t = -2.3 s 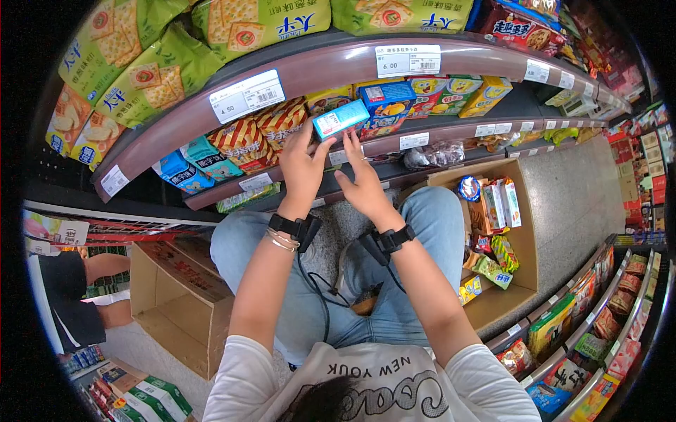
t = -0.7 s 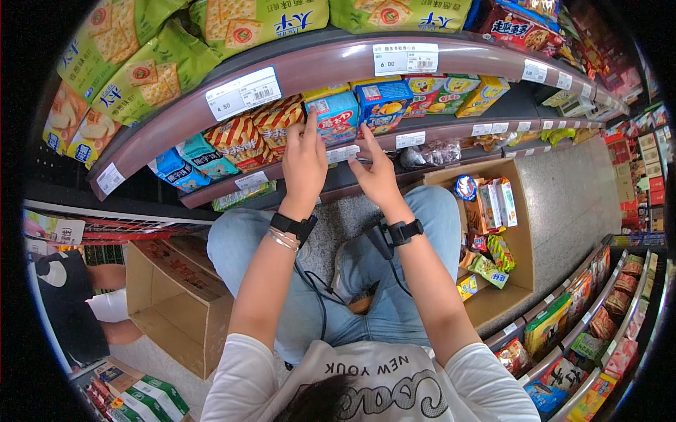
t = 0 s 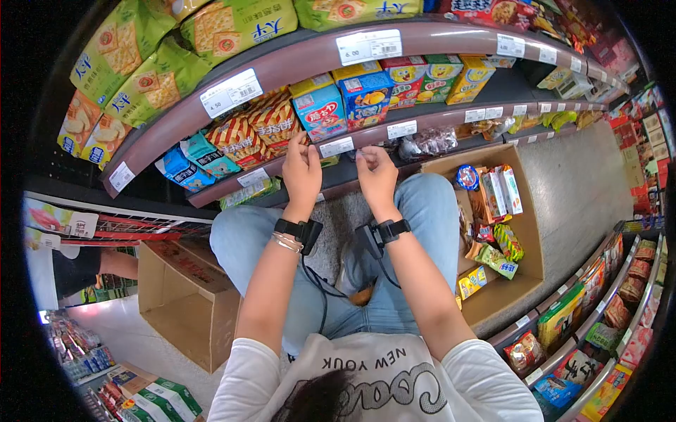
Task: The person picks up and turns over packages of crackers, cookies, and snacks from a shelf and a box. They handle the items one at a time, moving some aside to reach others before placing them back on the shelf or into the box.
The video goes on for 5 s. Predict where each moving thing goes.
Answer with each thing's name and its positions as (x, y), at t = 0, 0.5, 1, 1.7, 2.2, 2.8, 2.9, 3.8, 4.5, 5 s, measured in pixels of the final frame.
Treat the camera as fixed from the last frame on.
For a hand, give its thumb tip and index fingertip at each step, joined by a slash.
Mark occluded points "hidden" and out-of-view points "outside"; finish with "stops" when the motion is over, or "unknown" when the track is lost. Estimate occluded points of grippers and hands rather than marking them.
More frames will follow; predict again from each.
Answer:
green cookie pack: (496, 261) (496, 261) (496, 261) (495, 262) (502, 260) (506, 235) (488, 229) (365, 189) (340, 188) (328, 188)
left hand: (312, 147)/(305, 135) (467, 194)/(468, 187) (479, 239)/(477, 238) (482, 240)/(478, 241) (482, 239)/(479, 240) (493, 214)/(482, 205) (486, 196)/(477, 188) (320, 181)/(326, 173) (332, 188)/(302, 171) (330, 197)/(336, 182)
right hand: (359, 156)/(364, 149) (494, 204)/(493, 202) (485, 270)/(481, 271) (491, 257)/(485, 256) (501, 259)/(496, 260) (505, 262)/(511, 241) (495, 262)/(499, 235) (419, 186)/(421, 175) (362, 214)/(370, 183) (328, 238)/(326, 201)

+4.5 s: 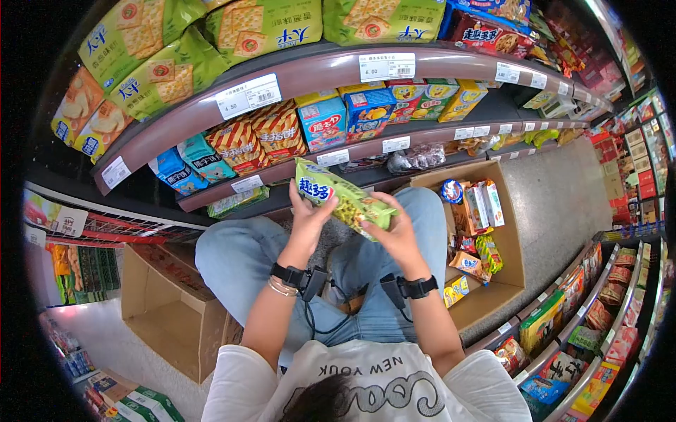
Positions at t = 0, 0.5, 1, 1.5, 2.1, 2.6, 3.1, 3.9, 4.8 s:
green cookie pack: (343, 198) (332, 198) (367, 204) (376, 204) (378, 215) (371, 198) (364, 197) (384, 225) (534, 86)
left hand: (335, 198)/(301, 181) (332, 207)/(336, 193) (350, 233)/(355, 206) (346, 224)/(345, 208) (339, 216)/(350, 207) (304, 192)/(335, 191) (319, 195)/(323, 190) (384, 241)/(378, 211) (487, 79)/(469, 50)
right hand: (363, 224)/(371, 195) (330, 247)/(331, 211) (382, 197)/(385, 184) (404, 198)/(405, 190) (415, 195)/(423, 169) (408, 196)/(412, 185) (404, 202)/(404, 192) (389, 233)/(389, 209) (560, 105)/(563, 98)

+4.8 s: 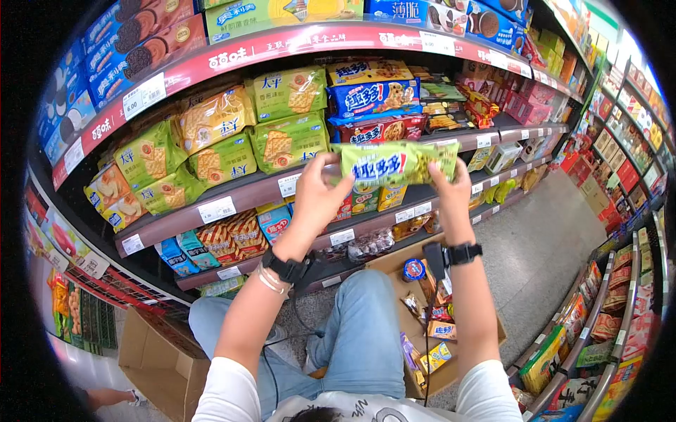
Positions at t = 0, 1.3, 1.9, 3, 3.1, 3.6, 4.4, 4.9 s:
green cookie pack: (396, 164) (379, 104) (375, 116) stops
orange cookie pack: (445, 330) (445, 330) (445, 330) (445, 330) (445, 330) (445, 330) (447, 316) (375, 287)
left hand: (349, 176)/(336, 159) (362, 131)/(330, 103) (364, 135)/(358, 129) (425, 311)/(425, 311) (423, 312)/(423, 311) (427, 311)/(426, 311) (434, 309)/(430, 304) (343, 278)/(346, 273)
right hand: (432, 166)/(441, 157) (405, 108)/(426, 99) (421, 138)/(439, 137) (440, 338)/(434, 344) (440, 334)/(431, 343) (444, 328)/(433, 331) (436, 316)/(435, 311) (379, 288)/(377, 283)

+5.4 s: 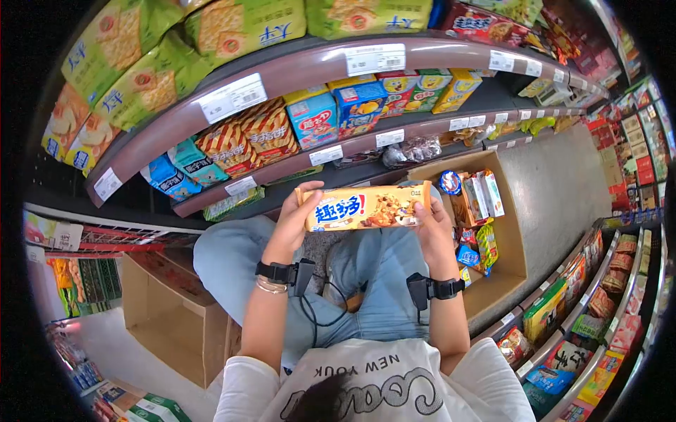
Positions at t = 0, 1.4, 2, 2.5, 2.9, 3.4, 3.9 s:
left hand: (318, 193)/(321, 185) (336, 224)/(331, 181) (332, 210)/(329, 195) (326, 200)/(327, 197) (319, 196)/(322, 183) (312, 199)/(315, 176) (312, 192)/(327, 192)
right hand: (416, 204)/(416, 194) (425, 235)/(434, 188) (422, 213)/(424, 201) (429, 204)/(419, 203) (420, 211)/(419, 193) (406, 239)/(415, 194) (414, 221)/(416, 204)

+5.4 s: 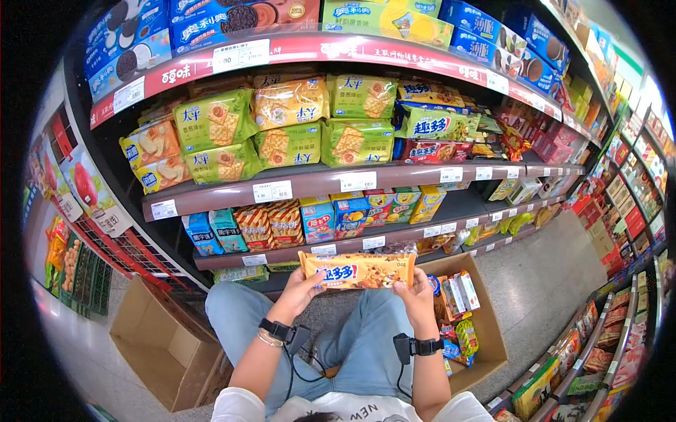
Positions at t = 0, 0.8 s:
orange cookie pack: (357, 271) (457, 143)
left hand: (321, 272)/(323, 265) (411, 148)/(396, 142)
right hand: (396, 282)/(403, 268) (493, 156)/(495, 150)

